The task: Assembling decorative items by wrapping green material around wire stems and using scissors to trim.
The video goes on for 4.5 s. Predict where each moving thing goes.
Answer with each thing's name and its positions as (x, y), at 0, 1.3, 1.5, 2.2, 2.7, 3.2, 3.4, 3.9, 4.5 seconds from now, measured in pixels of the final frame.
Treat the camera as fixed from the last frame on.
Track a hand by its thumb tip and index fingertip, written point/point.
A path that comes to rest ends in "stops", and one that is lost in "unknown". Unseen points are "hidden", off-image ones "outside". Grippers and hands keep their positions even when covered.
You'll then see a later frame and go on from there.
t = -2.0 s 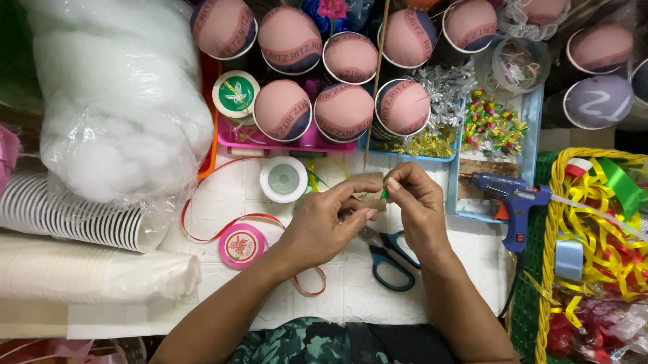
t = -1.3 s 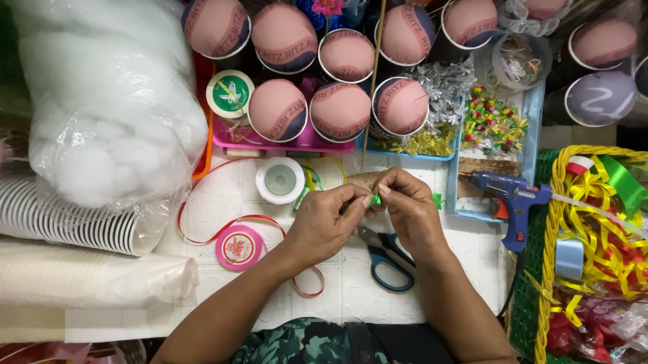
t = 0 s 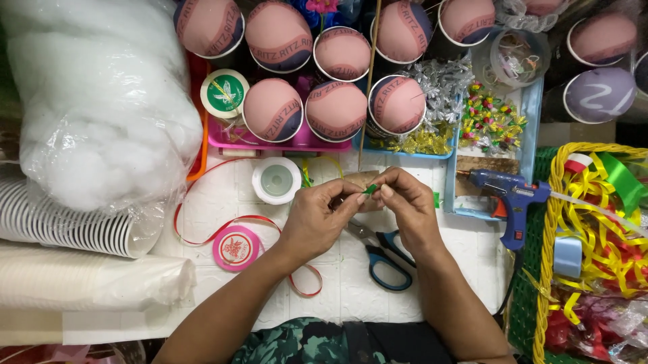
right hand: (384, 185)/(373, 187) (373, 188)/(373, 196) (374, 189)/(374, 196) (372, 192)/(373, 198) (370, 195)/(369, 198) (531, 117)/(524, 113) (508, 125)/(510, 116) (502, 123)/(500, 119) (524, 113)/(531, 106)

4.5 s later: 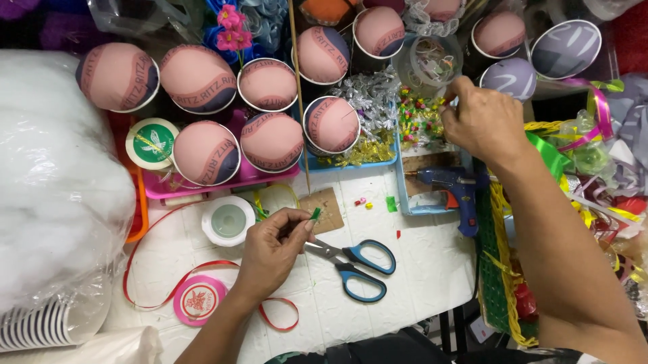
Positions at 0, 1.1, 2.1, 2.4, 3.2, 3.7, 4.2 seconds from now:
colorful bead and tinsel flower cluster: hidden (331, 212) (347, 207) (357, 205) (354, 209) (355, 207) hidden
right hand: (448, 110)/(453, 102) (363, 222)/(359, 213) (360, 208)/(359, 211) (373, 208)/(370, 212) (369, 212)/(366, 216) (368, 209)/(368, 213) (444, 121)/(452, 122)

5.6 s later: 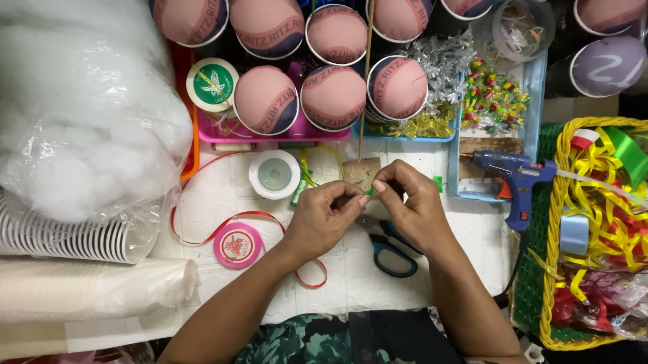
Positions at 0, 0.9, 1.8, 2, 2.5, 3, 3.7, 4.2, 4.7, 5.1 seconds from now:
small folded green ribbon piece: (370, 191) (364, 185) (366, 197) (363, 199) (361, 200) (360, 197) (359, 192) (334, 175) (343, 219) (354, 227)
blue-handled scissors: (387, 246) (387, 246) (387, 246) (387, 246) (387, 246) (387, 246) (387, 246) (381, 233) (395, 236) (398, 233)
thin green ribbon strand: (307, 175) (307, 175) (307, 175) (307, 175) (307, 175) (307, 175) (307, 175) (312, 183) (317, 193) (322, 198)
left hand: (362, 199)/(365, 199) (361, 195)/(368, 186) (361, 203)/(370, 193) (362, 207)/(370, 198) (362, 209)/(367, 194) (360, 205)/(365, 202) (356, 199)/(357, 194) (338, 184)/(338, 181) (333, 214)/(340, 205) (342, 218)/(349, 212)
right hand: (376, 181)/(376, 187) (371, 197)/(363, 194) (372, 194)/(368, 182) (363, 195)/(363, 193) (365, 189)/(369, 194) (361, 196)/(365, 202) (363, 194)/(357, 187) (406, 262)/(409, 233) (413, 261)/(418, 234) (417, 252)/(420, 230)

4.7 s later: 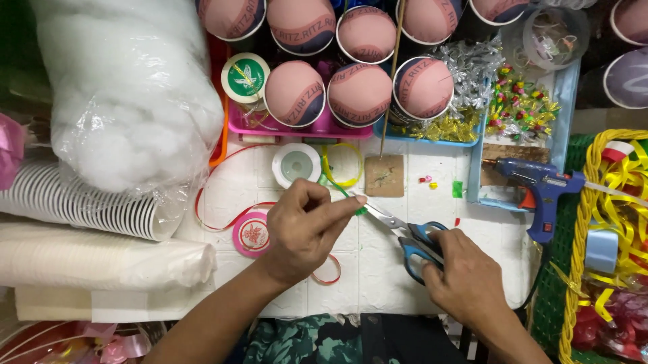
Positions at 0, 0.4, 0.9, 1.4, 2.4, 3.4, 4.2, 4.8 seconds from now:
small folded green ribbon piece: (360, 210) (371, 219) (392, 227) (394, 225) (388, 235) hidden (363, 226) (362, 231)
thin green ribbon strand: (337, 184) (340, 190) (354, 192) (358, 195) (353, 196) (352, 195) stops
left hand: (351, 205)/(359, 196) (359, 210)/(367, 204) (382, 220)/(392, 213) (389, 219)/(389, 217) (379, 224)/(384, 219) (373, 227)/(374, 222) (363, 236)/(364, 237) (362, 238)/(361, 238)
right hand: (427, 264)/(434, 238) (432, 254)/(436, 232) (399, 231)/(394, 226) (397, 231)/(394, 242) (395, 230)/(392, 244) (376, 228)/(375, 233) (371, 219)/(369, 230) (407, 220)/(411, 224)

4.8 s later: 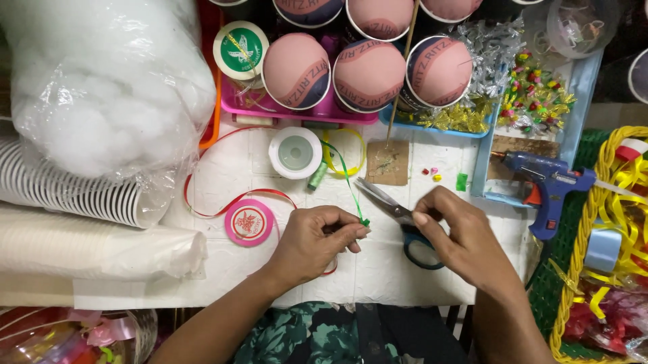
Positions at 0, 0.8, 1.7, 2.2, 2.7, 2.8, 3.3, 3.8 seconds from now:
small folded green ribbon piece: (364, 222) (345, 221) (353, 204) (354, 208) (353, 205) (353, 205) (354, 204) hidden
blue-handled scissors: (409, 221) (417, 225) (417, 265) (418, 262) (404, 253) stops
thin green ribbon strand: (350, 185) (336, 189) (348, 169) (349, 169) (347, 168) (348, 168) (350, 167) (332, 167)
left hand: (364, 231)/(363, 230) (348, 227)/(342, 237) (354, 209)/(348, 214) (358, 214)/(348, 218) (358, 212)/(353, 213) stops
right hand: (413, 213)/(416, 217) (436, 257)/(442, 228) (439, 281)/(423, 296) (436, 277)/(425, 294) (419, 275)/(413, 279) (418, 274)/(414, 278) stops

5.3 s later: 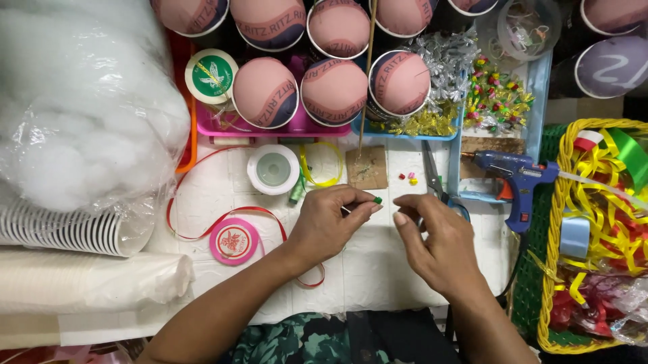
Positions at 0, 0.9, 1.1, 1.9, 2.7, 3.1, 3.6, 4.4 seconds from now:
small folded green ribbon piece: (378, 200) (370, 211) (368, 211) (373, 212) (311, 229) (281, 193) (327, 204) (392, 225)
light green thread spool: (298, 190) (298, 190) (298, 190) (298, 190) (298, 190) (324, 203) (360, 221) (400, 198)
yellow ribbon loop: (321, 164) (321, 164) (321, 164) (321, 164) (321, 164) (321, 164) (320, 183) (284, 223)
left hand: (374, 204)/(376, 199) (378, 226)/(379, 216) (376, 222)/(380, 218) (370, 210)/(380, 215) (306, 238)/(316, 232) (278, 201)/(293, 199) (318, 206)/(320, 205) (384, 226)/(387, 231)
right hand: (397, 213)/(394, 205) (377, 195)/(378, 205) (378, 196)/(378, 208) (378, 200)/(380, 210) (328, 225)/(316, 213) (287, 215)/(289, 206) (379, 237)/(372, 232) (421, 202)/(408, 192)

